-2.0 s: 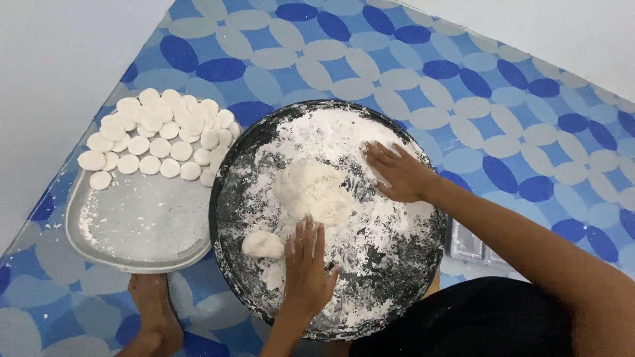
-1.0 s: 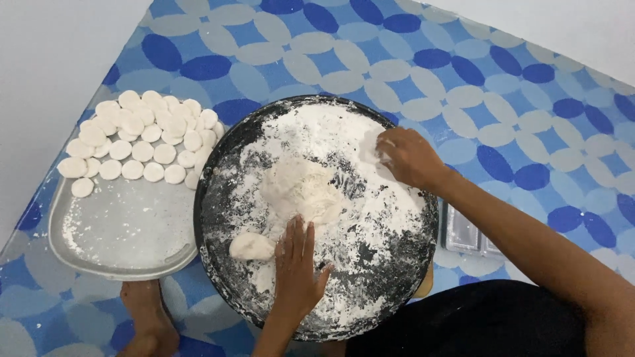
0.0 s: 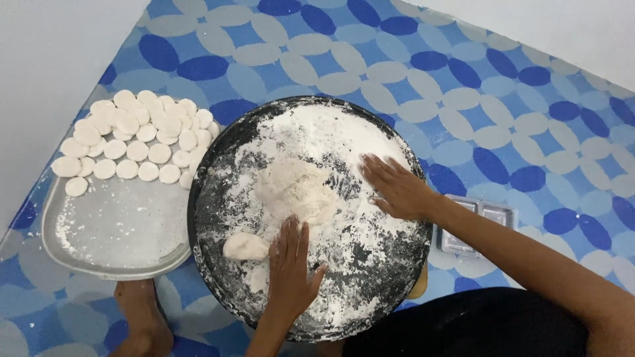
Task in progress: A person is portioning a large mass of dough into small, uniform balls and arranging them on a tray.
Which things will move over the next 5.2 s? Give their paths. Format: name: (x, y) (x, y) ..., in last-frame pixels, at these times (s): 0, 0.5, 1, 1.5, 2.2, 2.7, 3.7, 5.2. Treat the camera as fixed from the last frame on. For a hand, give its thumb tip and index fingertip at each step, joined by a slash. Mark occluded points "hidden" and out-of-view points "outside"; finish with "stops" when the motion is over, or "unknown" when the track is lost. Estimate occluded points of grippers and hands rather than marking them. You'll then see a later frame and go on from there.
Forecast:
right hand: (372, 198)/(362, 166) (386, 187)/(374, 163) (385, 165)/(381, 156) (372, 200)/(359, 172) (383, 178)/(369, 157) (386, 172)/(382, 162) (385, 177)/(364, 160) (390, 176)/(384, 165)

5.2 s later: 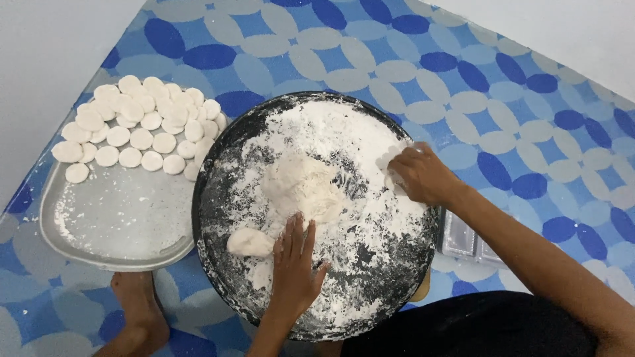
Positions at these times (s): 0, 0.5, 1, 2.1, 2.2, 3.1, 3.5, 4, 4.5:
small flat dough disc: (393, 174) hidden hidden (391, 158) (383, 163) (381, 163) (370, 158) (360, 150) (348, 147)
left hand: (327, 264)/(312, 223) (327, 264)/(313, 223) (326, 263)/(312, 222) (324, 261)/(311, 221) (325, 261)/(311, 220) (323, 258)/(311, 220) (322, 258)/(310, 219) (306, 247)/(303, 221) (305, 246)/(308, 227)
right hand: (396, 178)/(389, 167) (403, 166)/(395, 151) (397, 168)/(393, 158) (393, 160)/(388, 151) (390, 166)/(386, 158) (383, 169)/(381, 156) (375, 164)/(371, 156) (361, 154)/(361, 146) (351, 150)/(349, 141)

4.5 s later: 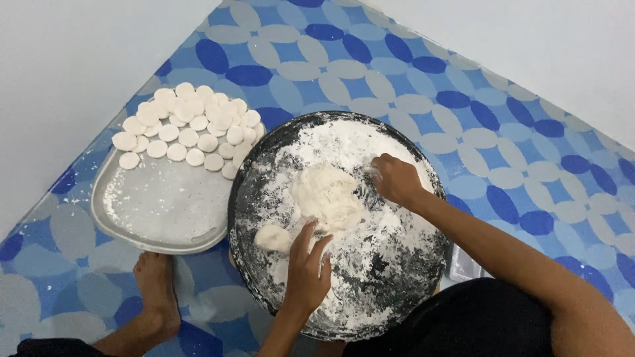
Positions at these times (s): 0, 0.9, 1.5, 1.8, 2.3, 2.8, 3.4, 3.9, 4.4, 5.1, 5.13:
small flat dough disc: (372, 172) (269, 174) (229, 171) (218, 167) (208, 150) (175, 107) hidden hidden hidden hidden hidden
small oval dough lump: (274, 238) (274, 238) (274, 238) (274, 238) (274, 238) (274, 238) (274, 238) (274, 238) (282, 236) (292, 234) (289, 233)
left hand: (326, 258)/(330, 240) (258, 176)/(260, 176) (221, 170)/(222, 170) (216, 172)/(220, 175) (201, 148)/(205, 151) (163, 149)/(167, 148) (167, 158)/(167, 147) (172, 155)/(170, 144) (334, 236)/(326, 176) (335, 242)/(331, 225) (334, 241)/(329, 224)
right hand: (375, 174)/(374, 166) (283, 173)/(278, 164) (237, 176)/(236, 170) (229, 167)/(227, 165) (212, 149)/(211, 147) (183, 111)/(180, 105) (181, 99)/(178, 93) (275, 106)/(284, 103) (359, 172)/(361, 164) (360, 182)/(369, 164) (359, 182)/(368, 164)

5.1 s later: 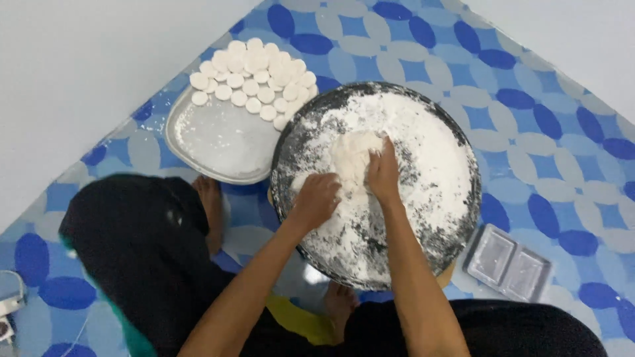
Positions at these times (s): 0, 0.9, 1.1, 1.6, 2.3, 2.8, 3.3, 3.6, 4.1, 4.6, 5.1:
small oval dough lump: (301, 183) (320, 183) (321, 182) (318, 178) (307, 177) (303, 178) (298, 178) stops
small pinch of dough: hidden hidden hidden hidden (332, 169) (345, 169) (336, 161) (338, 162) (332, 161) (334, 162) (351, 160)
left hand: (340, 201)/(339, 186) (322, 171)/(322, 160) (316, 182)/(324, 165) (316, 184)/(320, 165) (320, 190)/(311, 150) (322, 159)/(322, 155) (327, 162)/(328, 149) (332, 165)/(330, 151) (321, 154)/(314, 153) (323, 157)/(318, 151) (304, 160)/(298, 154)
right hand: (374, 151)/(385, 136) (324, 208)/(332, 191) (324, 199)/(330, 189) (331, 188)/(338, 181) (331, 168)/(328, 159) (353, 172)/(354, 162) (338, 170)/(343, 157) (340, 170)/(345, 159) (337, 165)/(337, 165) (345, 168)/(345, 161) (355, 161)/(349, 156)

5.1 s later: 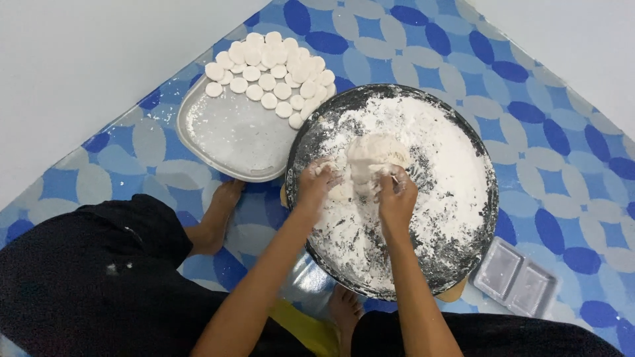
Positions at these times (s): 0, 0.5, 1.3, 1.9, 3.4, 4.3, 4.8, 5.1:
small pinch of dough: (380, 172) (386, 172) (383, 174) (364, 182) hidden hidden (414, 231) (460, 213)
left hand: (328, 168)/(320, 160) (349, 179)/(332, 158) (327, 156)/(338, 161) (306, 147)/(319, 154) (413, 166)/(381, 140) (420, 195)/(406, 165) (394, 149)/(387, 140) (360, 174)/(364, 145)
right hand: (384, 173)/(377, 167) (388, 176)/(390, 166) (385, 179)/(386, 171) (372, 193)/(372, 180) (443, 212)/(408, 181) (411, 222)/(416, 204) (441, 230)/(423, 220) (466, 212)/(454, 208)

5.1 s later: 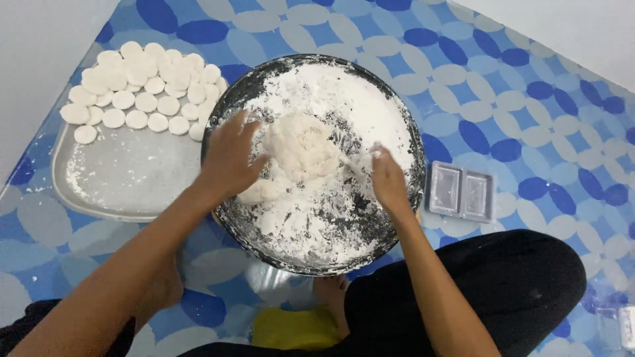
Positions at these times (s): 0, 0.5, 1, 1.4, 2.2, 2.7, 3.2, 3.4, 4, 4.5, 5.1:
small pinch of dough: (376, 153) (353, 177) (332, 200) (315, 218) hidden hidden hidden hidden (345, 199) (355, 165) hidden
left hand: (267, 154)/(259, 123) (207, 154)/(203, 126) (206, 154)/(205, 125) (205, 155)/(202, 127) (207, 156)/(203, 129) (204, 155)/(198, 130) (205, 156)/(197, 131) (202, 155)/(196, 129) (207, 155)/(194, 132) (210, 152)/(193, 135) (203, 155)/(186, 136)
right hand: (380, 151)/(370, 149) (308, 202)/(330, 176) (314, 202)/(327, 175) (304, 226)/(314, 208) (356, 165)/(355, 147) (319, 203)/(339, 168) (312, 218)/(328, 174) (314, 235)/(329, 189) (340, 235)/(344, 196) (361, 171)/(358, 157) (326, 198)/(338, 171)

